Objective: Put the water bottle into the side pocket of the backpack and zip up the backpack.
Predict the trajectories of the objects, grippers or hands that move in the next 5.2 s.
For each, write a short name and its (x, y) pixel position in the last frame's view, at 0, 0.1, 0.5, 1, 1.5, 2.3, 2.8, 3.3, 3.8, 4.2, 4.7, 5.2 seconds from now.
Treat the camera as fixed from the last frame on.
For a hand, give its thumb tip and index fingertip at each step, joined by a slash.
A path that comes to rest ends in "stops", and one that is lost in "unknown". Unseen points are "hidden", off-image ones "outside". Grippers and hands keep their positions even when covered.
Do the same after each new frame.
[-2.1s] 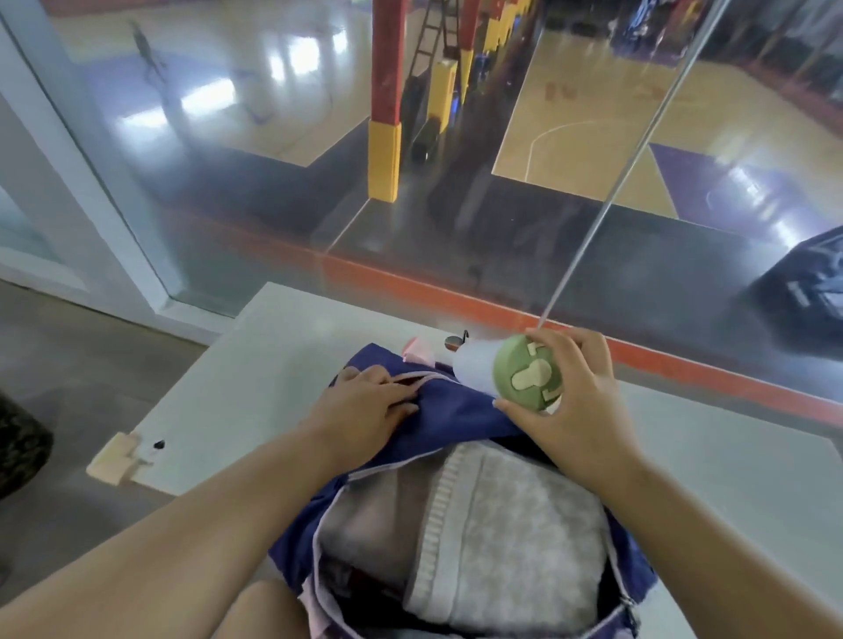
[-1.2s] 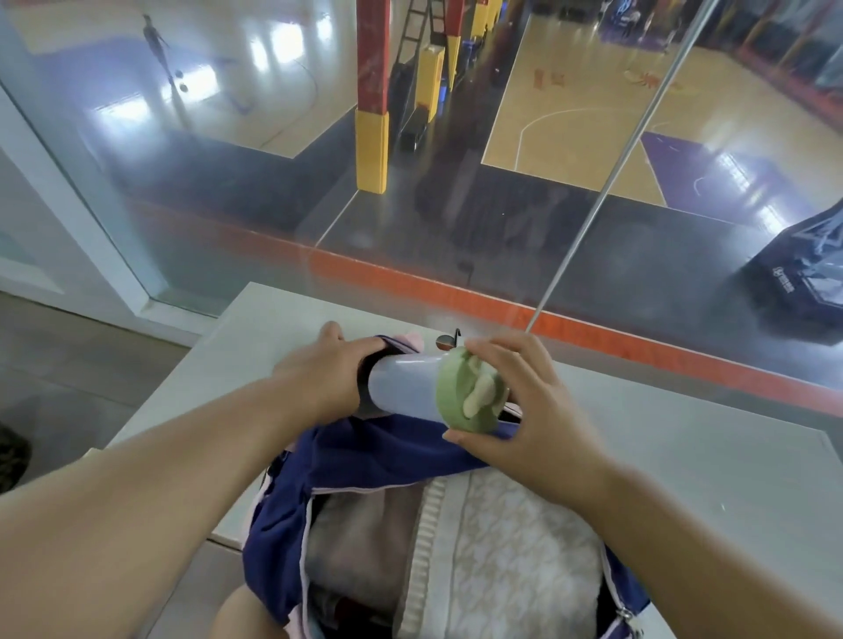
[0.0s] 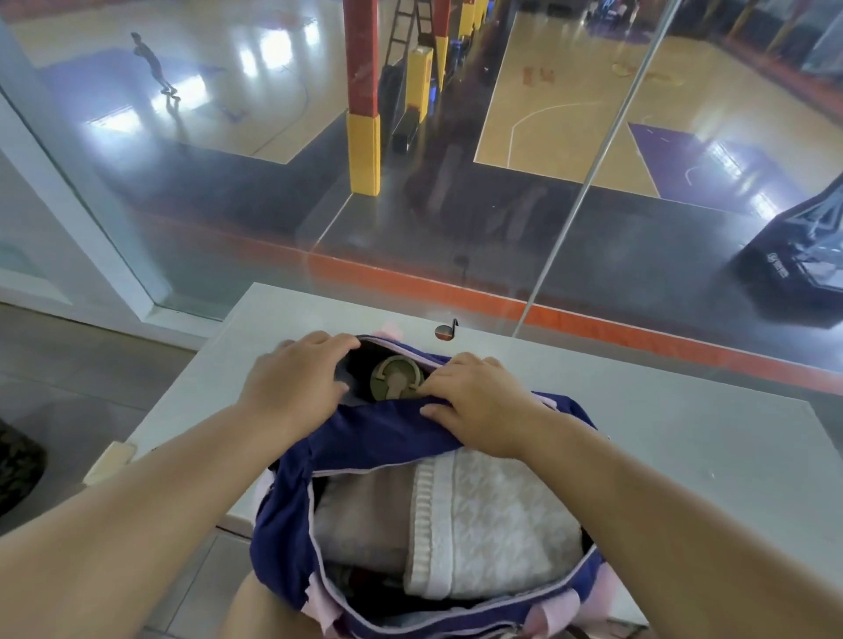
navy duffel bag with pink straps: (424, 490) (428, 496) (442, 504) (450, 504) (465, 505) (465, 503) (476, 497) (467, 489) (472, 501) (470, 503) (467, 500) (462, 499)
left hand: (344, 381)/(357, 340) (362, 388)/(365, 354) (460, 486)/(473, 432) (512, 424)/(556, 404) (547, 404)/(549, 414) (546, 462)/(583, 408) (615, 499)/(591, 501) (598, 470)/(581, 477) (603, 467)/(589, 460) (587, 450)/(587, 441) (591, 455)/(589, 438) (597, 450)/(602, 442)
right hand: (421, 398)/(413, 393) (449, 399)/(441, 400) (573, 479)/(581, 450) (611, 495)/(600, 453) (613, 462)/(624, 493) (609, 440)/(601, 480) (628, 444)/(656, 483) (624, 441)/(641, 474) (612, 491)/(617, 476) (606, 479)/(615, 461) (630, 472)/(624, 455) (628, 477)/(622, 467)

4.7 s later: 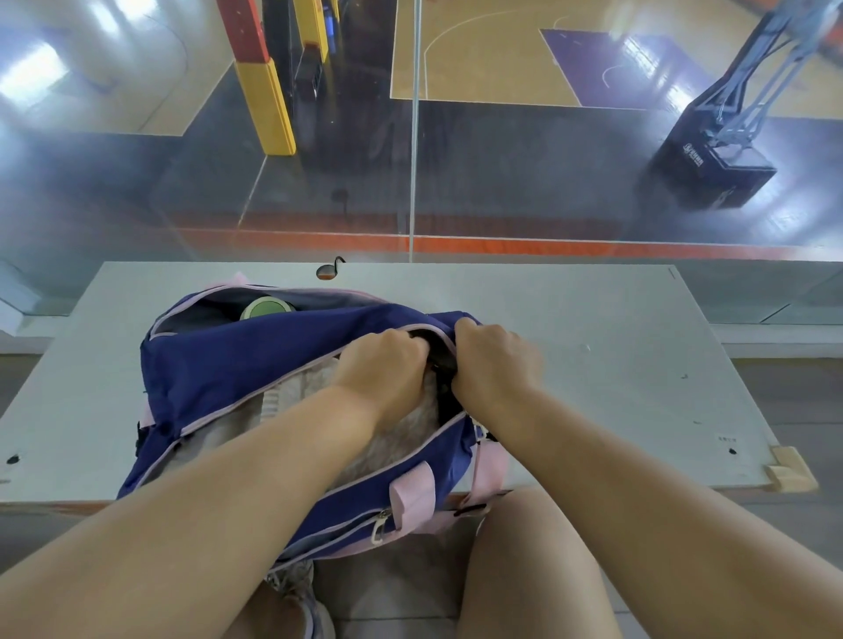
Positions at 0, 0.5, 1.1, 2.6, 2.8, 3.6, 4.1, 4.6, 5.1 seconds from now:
navy duffel bag with pink straps: (310, 419) (306, 419) (307, 420) (312, 429) (313, 427) (325, 427) (329, 428) (333, 438) (337, 438)
left hand: (426, 347)/(431, 334) (432, 342)/(444, 334) (400, 342)/(407, 336) (209, 386)/(190, 405) (288, 356)/(263, 375) (460, 370)/(463, 374) (516, 471)/(510, 443) (520, 460)/(513, 468) (514, 466)/(512, 469)
right hand: (466, 355)/(461, 341) (468, 360)/(462, 352) (483, 356)/(470, 349) (381, 365)/(380, 355) (421, 347)/(423, 362) (498, 444)/(511, 430) (542, 452)/(548, 474) (550, 482)/(528, 469) (511, 460)/(502, 448)

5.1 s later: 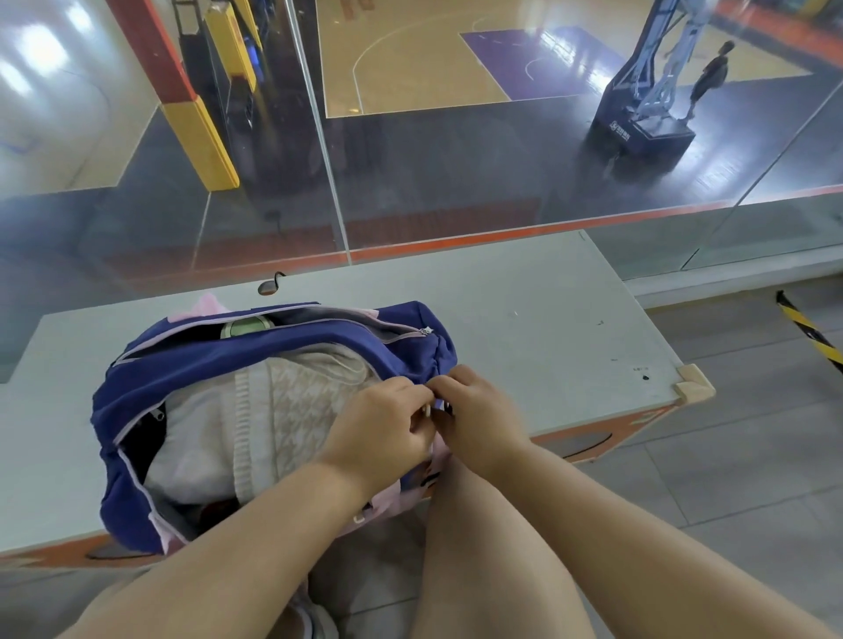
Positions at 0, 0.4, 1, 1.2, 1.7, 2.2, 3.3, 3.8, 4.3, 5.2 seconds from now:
navy duffel bag with pink straps: (273, 418) (275, 419) (268, 421) (275, 416) (269, 422) (267, 422) (278, 411) (284, 415) (276, 419) (264, 368)
left hand: (429, 410)/(430, 415) (364, 401)/(371, 402) (258, 433)/(263, 426) (132, 458)/(144, 452) (62, 470)/(68, 456) (314, 357)/(320, 355) (338, 305)/(331, 325) (238, 322)/(237, 351) (80, 390)/(78, 407) (272, 417)/(260, 370)
right hand: (433, 410)/(428, 404) (456, 401)/(449, 397) (319, 434)/(309, 417) (337, 417)/(331, 421) (324, 434)/(322, 434) (441, 366)/(444, 371) (459, 345)/(443, 336) (367, 331)/(361, 331) (367, 332)/(368, 334) (348, 376)/(346, 328)

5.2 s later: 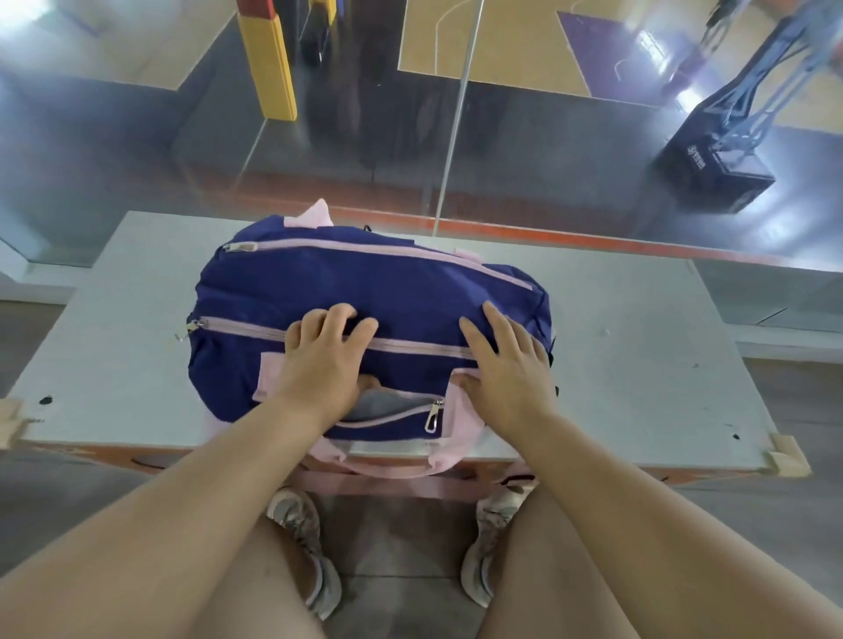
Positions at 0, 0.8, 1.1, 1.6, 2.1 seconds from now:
navy duffel bag with pink straps: (371, 329) (372, 304) (371, 303) (371, 310) (370, 333)
left hand: (368, 381)/(364, 330) (411, 395)/(407, 399) (366, 384)/(362, 392) (257, 362)/(251, 369) (283, 367)/(271, 369)
right hand: (457, 361)/(465, 309) (450, 400)/(440, 350) (456, 405)/(440, 354) (456, 388)/(438, 345) (487, 392)/(485, 384)

